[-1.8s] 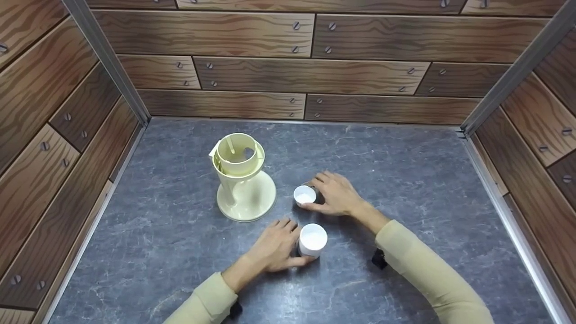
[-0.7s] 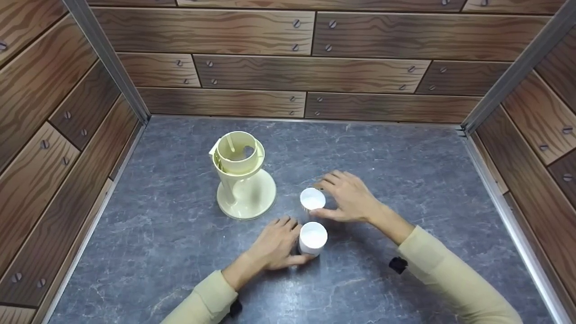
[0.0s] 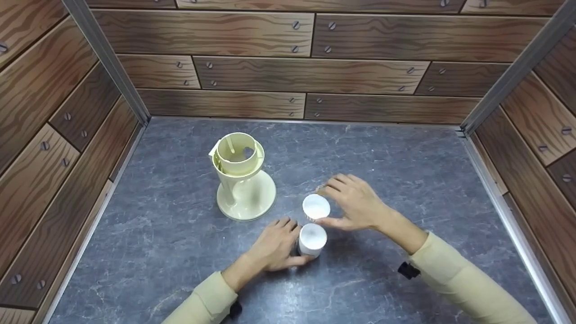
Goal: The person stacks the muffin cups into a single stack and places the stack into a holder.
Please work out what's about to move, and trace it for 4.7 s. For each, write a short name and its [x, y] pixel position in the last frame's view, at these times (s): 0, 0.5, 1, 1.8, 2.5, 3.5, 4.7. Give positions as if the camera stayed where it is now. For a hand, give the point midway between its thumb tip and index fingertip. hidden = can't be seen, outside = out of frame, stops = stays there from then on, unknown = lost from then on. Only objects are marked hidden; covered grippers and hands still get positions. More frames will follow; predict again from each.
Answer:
small white paper muffin cup: [316, 208] [317, 215] [315, 228] [313, 234] [313, 236] [312, 236] [305, 229]
left hand: [316, 246] [315, 246] [316, 244] [316, 246] [315, 246] [315, 248] [305, 239]
right hand: [324, 212] [326, 219] [324, 230] [321, 237] [321, 239] [322, 241] [315, 235]

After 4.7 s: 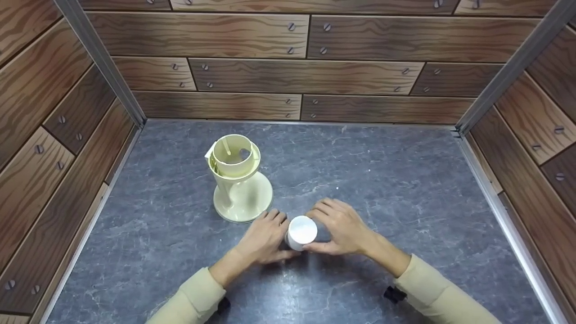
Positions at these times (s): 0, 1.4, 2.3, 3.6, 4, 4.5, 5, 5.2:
small white paper muffin cup: [302, 230] [287, 197] [269, 165] [238, 132] [235, 133] stops
stack of white muffin cups: [301, 234] [285, 201] [267, 169] [237, 137] [234, 138] stops
left hand: [302, 241] [284, 210] [265, 180] [236, 152] [238, 154] [238, 156] stops
right hand: [312, 236] [296, 203] [279, 171] [250, 141] [247, 142] stops

